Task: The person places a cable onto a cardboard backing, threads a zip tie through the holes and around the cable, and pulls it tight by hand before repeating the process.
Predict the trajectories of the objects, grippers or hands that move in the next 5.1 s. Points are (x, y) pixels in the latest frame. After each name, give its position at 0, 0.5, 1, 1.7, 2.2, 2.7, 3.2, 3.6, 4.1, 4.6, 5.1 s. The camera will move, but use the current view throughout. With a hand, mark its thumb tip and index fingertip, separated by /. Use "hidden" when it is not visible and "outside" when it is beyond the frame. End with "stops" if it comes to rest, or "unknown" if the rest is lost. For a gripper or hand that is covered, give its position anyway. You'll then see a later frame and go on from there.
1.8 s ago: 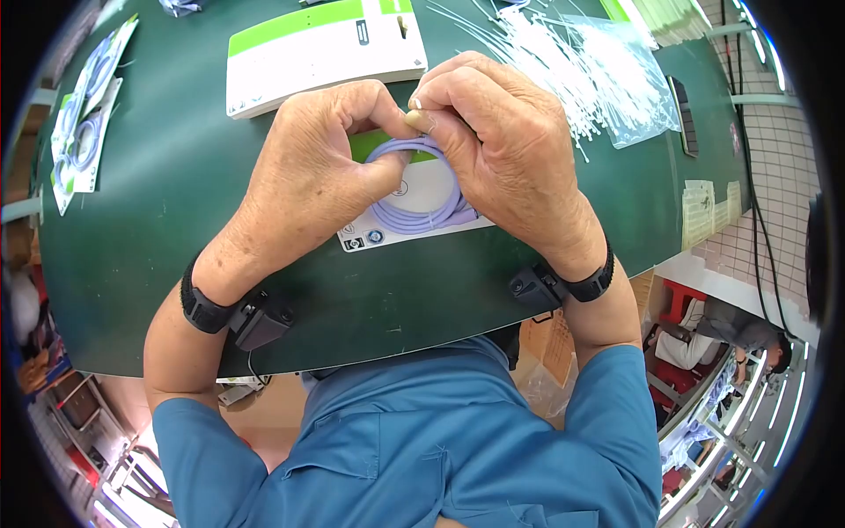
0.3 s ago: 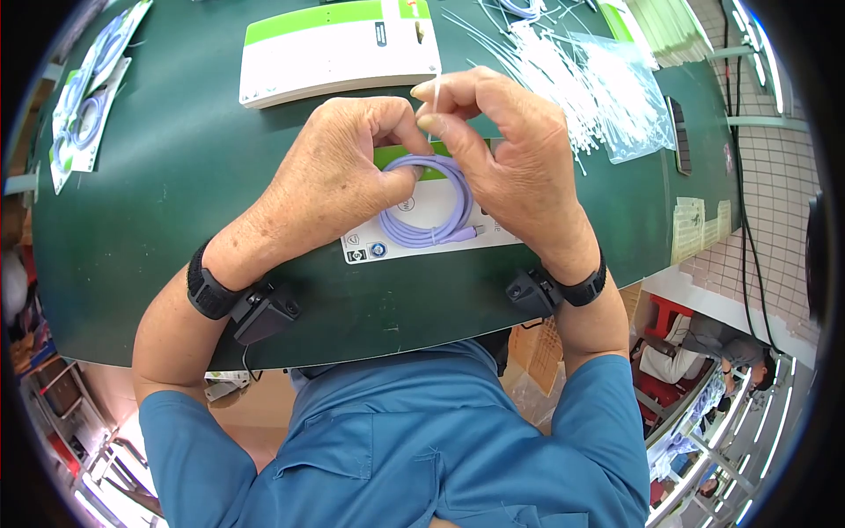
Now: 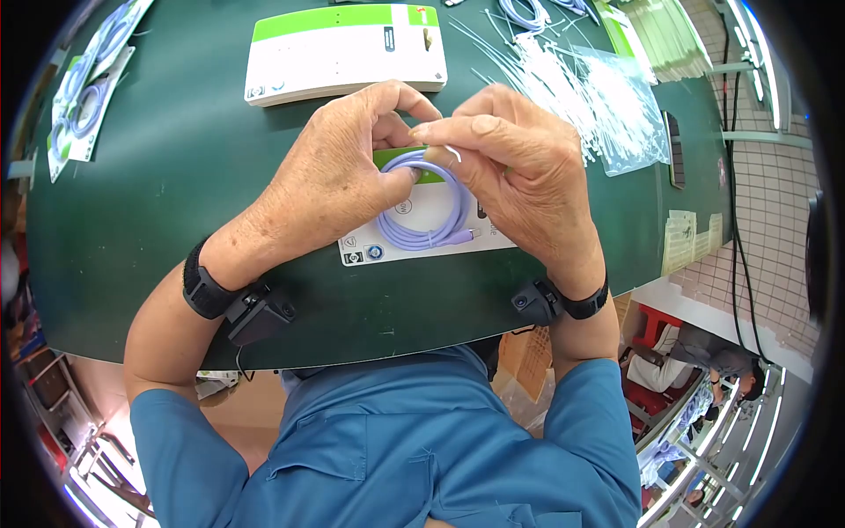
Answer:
green and white backing card: (433, 205) (431, 202) (428, 181) (426, 179) (425, 183) (416, 201) (442, 178) (457, 182) (511, 202) (503, 215) (486, 226)
coiled lavender cable: (422, 201) (420, 200) (415, 180) (412, 180) (413, 184) (410, 196) (418, 177) (429, 187) (453, 206) (452, 219) (456, 226)
white zip tie: (449, 150) (444, 203) (450, 149) (449, 144) (442, 147) (432, 154) (428, 135) (443, 147) (445, 177) (446, 148) (452, 150)
left hand: (406, 168)/(422, 146) (401, 168)/(428, 149) (395, 142)/(424, 121) (389, 145)/(417, 124) (391, 149)/(421, 126) (402, 157)/(424, 137) (382, 139)/(414, 119) (385, 147)/(427, 123) (403, 173)/(448, 158) (408, 191)/(452, 176) (425, 219)/(475, 189)
right hand: (438, 149)/(426, 131) (448, 203)/(427, 185) (460, 163)/(452, 167) (446, 166)/(484, 172) (444, 164)/(473, 176) (437, 191)/(437, 192) (566, 78)/(578, 60) (519, 121)/(468, 125) (444, 132)/(431, 160) (447, 110)/(456, 124) (451, 104)/(454, 120)

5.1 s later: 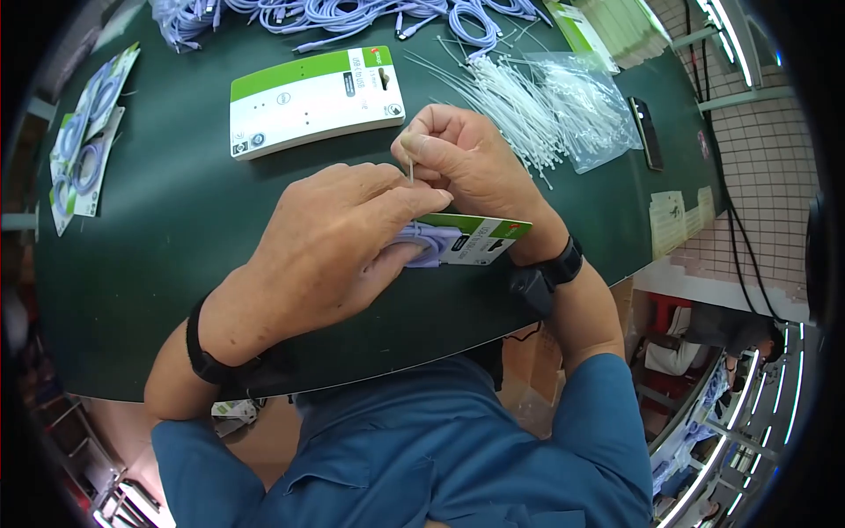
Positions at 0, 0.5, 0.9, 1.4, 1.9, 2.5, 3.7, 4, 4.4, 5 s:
green and white backing card: (446, 242) (444, 247) (401, 153) (407, 183) (384, 114) (399, 126) (387, 104) (395, 124) (391, 131) (393, 157)
coiled lavender cable: (420, 246) (429, 255) (379, 170) (406, 188) (362, 148) (382, 163) (380, 140) (375, 153) (378, 163) (380, 178)
white zip tie: (412, 178) (413, 186) (381, 132) (377, 140) (338, 123) (354, 137) hidden hidden hidden hidden
left hand: (394, 243)/(430, 211) (408, 256)/(426, 230) (355, 173)/(352, 151) (383, 194)/(386, 174) (344, 143)/(335, 99) (367, 144)/(353, 119) (344, 118)/(337, 92) (344, 119)/(338, 101) (359, 138)/(352, 116) (374, 165)/(367, 133)
right hand: (404, 138)/(410, 152) (410, 139)/(412, 151) (494, 106)/(483, 79) (408, 167)/(414, 139) (448, 133)/(494, 105) (411, 143)/(419, 119) (432, 103)/(463, 57) (426, 129)/(424, 69) (407, 143)/(420, 106) (403, 157)/(407, 136)

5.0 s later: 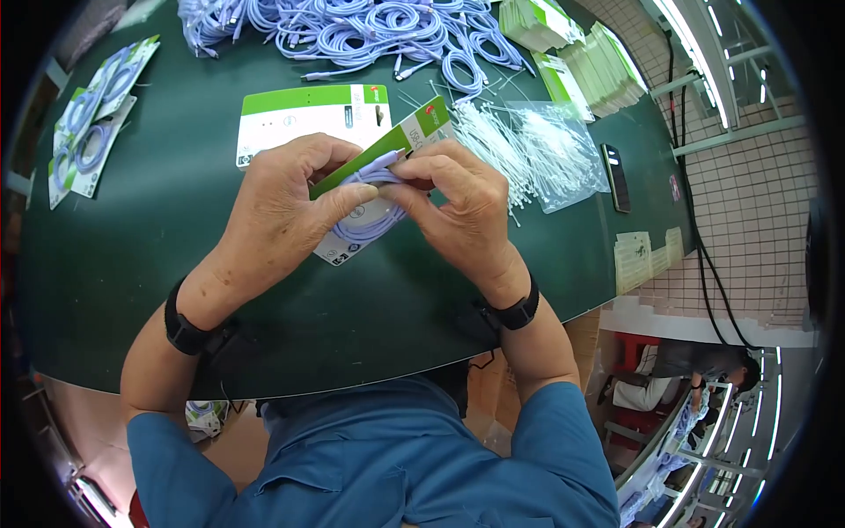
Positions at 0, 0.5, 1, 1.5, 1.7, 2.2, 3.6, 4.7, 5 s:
green and white backing card: (383, 185) (384, 223) (382, 150) (363, 171) (364, 169) (369, 176) (380, 174) (390, 202) (378, 177)
coiled lavender cable: (370, 202) (371, 235) (388, 160) (365, 175) (364, 175) (373, 180) (380, 181) (374, 177) (377, 185)
white zip tie: hidden hidden (439, 165) hidden hidden hidden hidden (413, 170) (425, 191)
left hand: (367, 189)/(364, 162) (367, 226)/(366, 187) (360, 146)/(337, 101) (343, 144)/(342, 132) (344, 146)/(341, 132) (356, 159)/(352, 137) (367, 174)/(365, 147) (333, 137)/(361, 143) (349, 153)/(359, 141)
right hand: (390, 186)/(396, 168) (377, 214)/(372, 166) (406, 179)/(417, 145) (376, 206)/(387, 163) (386, 194)/(398, 153) (398, 182)/(406, 172) (389, 179)/(389, 182) (463, 160)/(467, 157) (470, 150)/(471, 148)

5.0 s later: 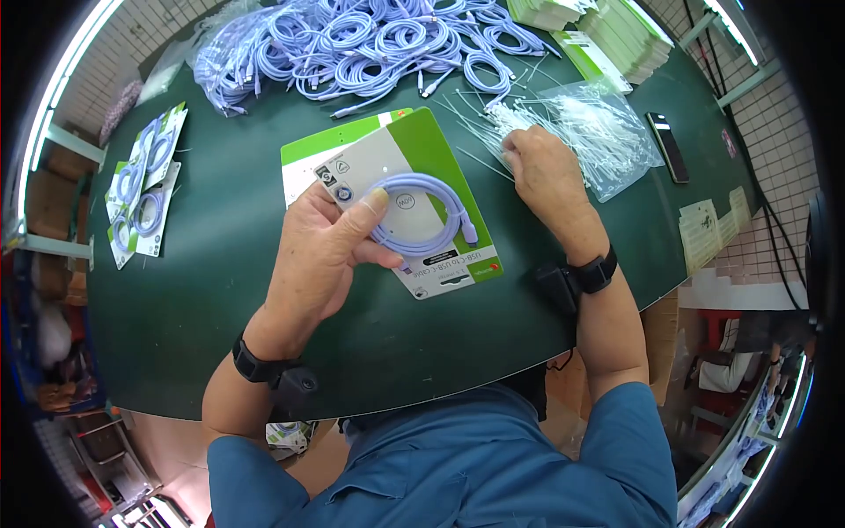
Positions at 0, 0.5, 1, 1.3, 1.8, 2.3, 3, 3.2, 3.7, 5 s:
green and white backing card: (412, 207) (394, 206) (362, 176) (376, 179) (369, 174) (363, 175) (366, 178) (372, 187) (467, 330) (402, 246)
coiled lavender cable: (413, 215) (414, 227) hidden hidden hidden hidden hidden hidden hidden (397, 240)
white zip tie: (461, 213) (385, 166) (279, 110) (317, 114) (330, 115) (343, 116) (354, 123) (366, 128) (369, 235) hidden
white zip tie: hidden (524, 181) (514, 182) (499, 199) (486, 194) (493, 249) (466, 262) (467, 246) (534, 260) (398, 223)
left hand: (377, 193)/(389, 175) (379, 247)/(380, 203) (367, 200)/(340, 180) (388, 202)/(372, 188) (381, 214)/(364, 204) (381, 224)/(370, 213) (388, 230)/(378, 216) (395, 237)/(389, 223) (462, 332)/(464, 316) (358, 182)/(377, 173)
right hand: (509, 153)/(511, 151) (516, 134)/(515, 131) (504, 135)/(499, 126) (488, 148)/(479, 142) (468, 188)/(460, 168) (437, 231)/(452, 224) (424, 241)/(424, 236) (429, 243)/(426, 235) (482, 318)/(484, 296) (423, 230)/(403, 225)

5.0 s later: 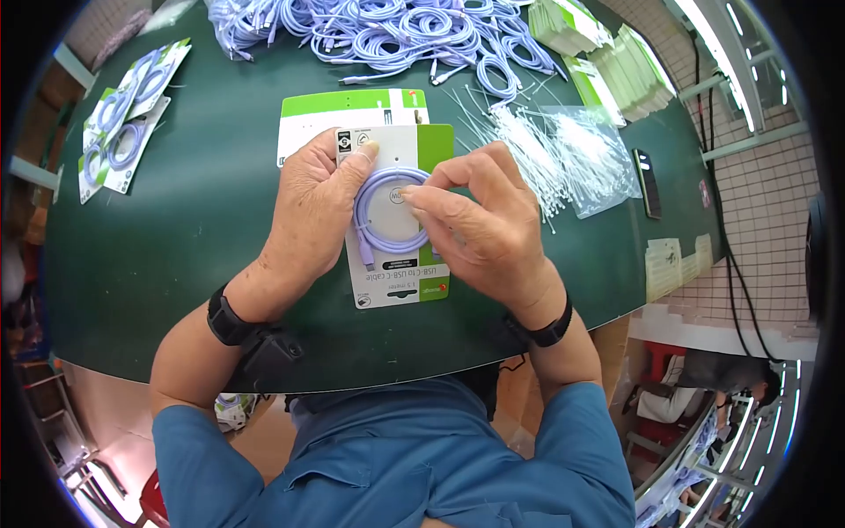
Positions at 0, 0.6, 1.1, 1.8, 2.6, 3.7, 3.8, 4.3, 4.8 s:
green and white backing card: (399, 218) (398, 221) (405, 221) (406, 200) (409, 205) (416, 231) (416, 230) (418, 225) (420, 220)
coiled lavender cable: (395, 211) (399, 217) (406, 221) (413, 198) (412, 206) (417, 227) stops
white zip tie: (404, 193) (402, 193) (412, 197) (411, 213) (409, 210) (453, 162) (454, 165) (433, 196) (432, 188)
left hand: (370, 144)/(388, 141) (377, 154)/(391, 154) (396, 170)/(404, 155) (395, 166)/(401, 142) (399, 177)/(402, 152) (412, 201)/(413, 170) unknown
right hand: (424, 205)/(414, 193) (418, 222)/(403, 199) (421, 196)/(429, 190) (413, 247)/(422, 237) (396, 268)/(402, 256) (446, 173)/(447, 159) (446, 180)/(446, 165) (442, 212)/(437, 202) (444, 194)/(439, 186)

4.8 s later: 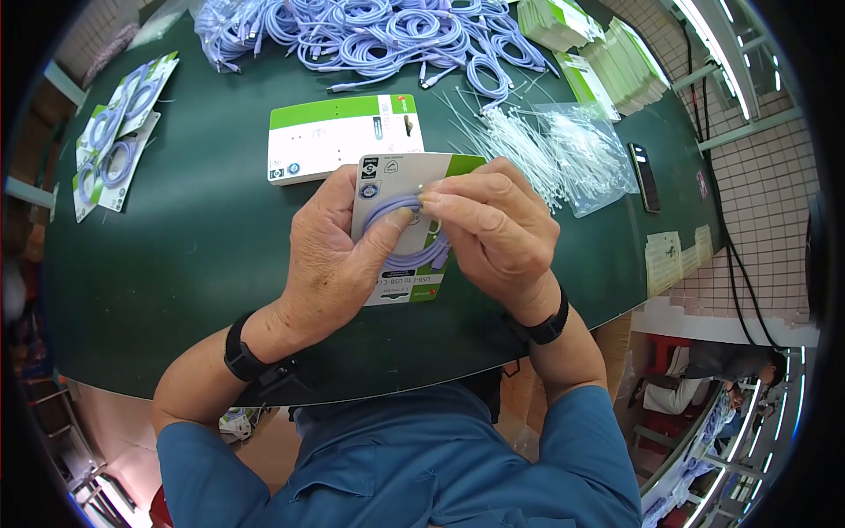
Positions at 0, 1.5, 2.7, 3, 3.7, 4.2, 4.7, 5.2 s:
green and white backing card: (412, 231) (434, 257) (434, 277) (384, 222) (410, 207) (412, 211) (430, 193) (426, 198)
coiled lavender cable: (405, 234) (429, 266) (431, 289) (384, 215) (408, 203) (413, 203) (428, 182) (419, 188)
white zip tie: (422, 198) (446, 247) (439, 246) (426, 218) (402, 165) (409, 164) (430, 140) (419, 150)
left hand: (406, 214)/(401, 179) (423, 247)/(421, 205) (439, 269)/(421, 228) (378, 161)/(364, 134) (387, 190)/(378, 149) (390, 187)/(383, 160) (412, 232)/(432, 206) (406, 239)/(424, 226)
right hand: (436, 203)/(429, 196) (451, 200)/(440, 203) (527, 128)/(523, 128) (416, 194)/(409, 181) (427, 182)/(446, 165) (435, 185)/(452, 168) (446, 169)/(463, 144) (440, 177)/(454, 152)

